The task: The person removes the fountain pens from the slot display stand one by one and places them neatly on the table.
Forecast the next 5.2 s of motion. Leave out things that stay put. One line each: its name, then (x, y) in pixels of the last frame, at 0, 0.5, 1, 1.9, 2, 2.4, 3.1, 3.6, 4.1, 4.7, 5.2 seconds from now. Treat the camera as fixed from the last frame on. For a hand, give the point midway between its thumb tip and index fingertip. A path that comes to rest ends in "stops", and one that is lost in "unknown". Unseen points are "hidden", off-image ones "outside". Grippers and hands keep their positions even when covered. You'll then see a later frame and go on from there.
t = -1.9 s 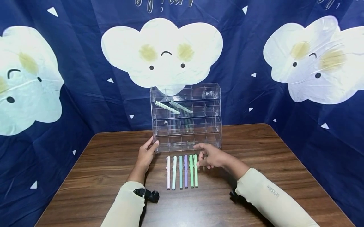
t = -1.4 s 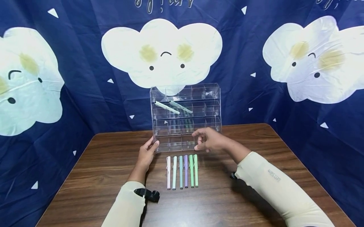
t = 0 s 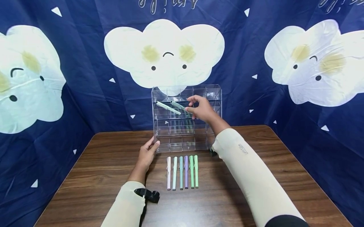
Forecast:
teal fountain pen: (183, 108) (183, 108) (182, 108) (183, 106) (184, 104) (184, 99) (188, 95) (194, 103) (199, 123) (202, 143) (205, 155)
right hand: (181, 104) (178, 106) (174, 106) (175, 103) (175, 101) (175, 96) (180, 90) (188, 102) (194, 121) (196, 137) (197, 143)

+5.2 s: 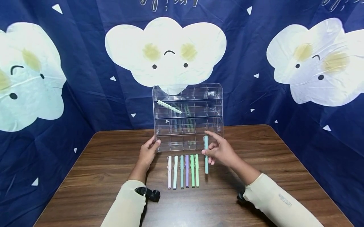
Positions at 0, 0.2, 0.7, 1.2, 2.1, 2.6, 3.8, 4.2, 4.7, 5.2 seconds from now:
teal fountain pen: (206, 154) (206, 158) (206, 164) (204, 167) (203, 169) stops
right hand: (198, 142) (198, 146) (198, 153) (197, 156) (194, 159) (195, 160) (196, 159) (198, 159) (198, 156) (195, 145)

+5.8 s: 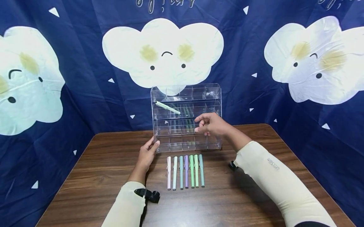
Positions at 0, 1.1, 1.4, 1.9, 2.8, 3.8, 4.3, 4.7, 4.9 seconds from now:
pale mint fountain pen: (168, 108) (168, 108) (168, 108) (168, 108) (168, 108) (168, 96) (178, 91) (186, 98) (189, 103)
right hand: (190, 126) (171, 105) (165, 106) (160, 106) (158, 106) (160, 93) (171, 89) (179, 96) (183, 101)

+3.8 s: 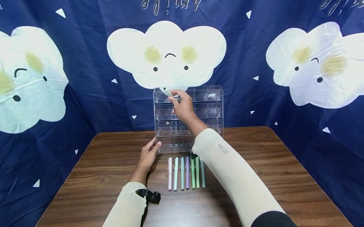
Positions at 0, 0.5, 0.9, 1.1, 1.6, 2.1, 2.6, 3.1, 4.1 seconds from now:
pale mint fountain pen: (171, 97) (181, 92) (188, 99) (191, 104) (201, 122) (206, 143) (209, 161) (209, 167) (207, 170)
right hand: (163, 94) (174, 90) (182, 97) (186, 102) (196, 117) (199, 131) (201, 150) (201, 157) (200, 161)

